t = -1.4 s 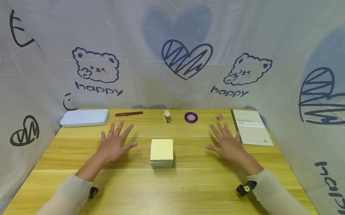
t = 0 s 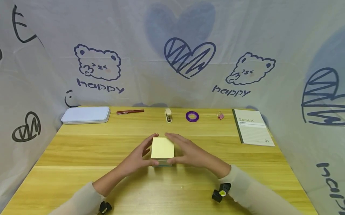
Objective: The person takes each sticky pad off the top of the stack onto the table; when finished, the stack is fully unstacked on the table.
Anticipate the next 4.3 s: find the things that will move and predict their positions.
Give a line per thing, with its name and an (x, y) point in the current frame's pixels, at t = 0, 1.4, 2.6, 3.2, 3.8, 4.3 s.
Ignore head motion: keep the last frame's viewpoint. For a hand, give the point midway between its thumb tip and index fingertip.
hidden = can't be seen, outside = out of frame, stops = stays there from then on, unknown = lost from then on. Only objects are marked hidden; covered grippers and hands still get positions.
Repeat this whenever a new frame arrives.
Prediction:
yellow sticky pad: (163, 148) (177, 135) (185, 131) stops
right hand: (166, 145) (177, 133) (184, 130) (182, 129) (172, 138) (164, 147)

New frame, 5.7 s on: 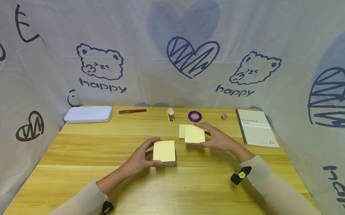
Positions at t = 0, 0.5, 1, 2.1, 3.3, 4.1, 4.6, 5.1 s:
yellow sticky pad: (195, 134) (208, 131) stops
yellow sticky pad: (164, 151) (164, 151) (164, 151) (164, 151) (164, 151) (189, 143) (219, 135) (227, 134)
right hand: (193, 132) (205, 129) (205, 131) (191, 133) (166, 148) (190, 142) (218, 134) (225, 132)

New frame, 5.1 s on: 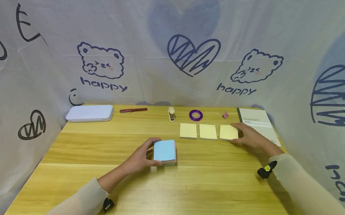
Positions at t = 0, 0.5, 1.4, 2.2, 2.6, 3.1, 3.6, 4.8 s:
blue sticky pad: (164, 150) (164, 150) (164, 150) (164, 150) (164, 151) (167, 150) (186, 146) (188, 152)
right hand: (226, 131) (226, 131) (219, 131) (180, 144) (168, 148) (170, 148) (187, 145) (189, 149)

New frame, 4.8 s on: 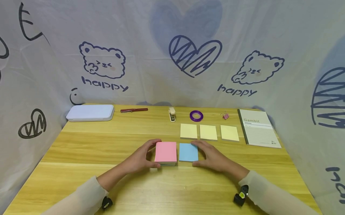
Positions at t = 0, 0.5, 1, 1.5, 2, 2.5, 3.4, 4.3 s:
pink sticky pad: (165, 152) (165, 152) (165, 152) (165, 151) (179, 151) (206, 151) (212, 153) (211, 154)
right hand: (189, 150) (178, 146) (167, 150) (167, 149) (178, 149) (204, 148) (209, 151) (193, 148)

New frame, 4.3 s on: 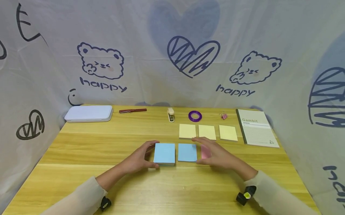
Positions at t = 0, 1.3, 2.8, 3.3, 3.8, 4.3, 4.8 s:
blue sticky pad: (164, 153) (165, 152) (228, 153) (234, 154) stops
right hand: (192, 148) (166, 150) (225, 150) (231, 152) (230, 153) (226, 149) (205, 147)

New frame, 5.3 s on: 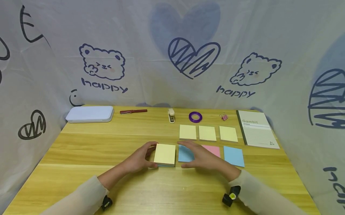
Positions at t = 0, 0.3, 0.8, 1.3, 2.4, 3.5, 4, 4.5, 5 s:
yellow sticky pad: (165, 154) (165, 154) (167, 154) (181, 170) (186, 179) stops
blue sticky pad: hidden hidden (162, 155) (162, 155) (162, 155) (164, 154) (165, 154) (173, 158) (191, 169)
right hand: (178, 151) (169, 152) (170, 152) (183, 166) (187, 173) (167, 153) (167, 152) (175, 155) (191, 166)

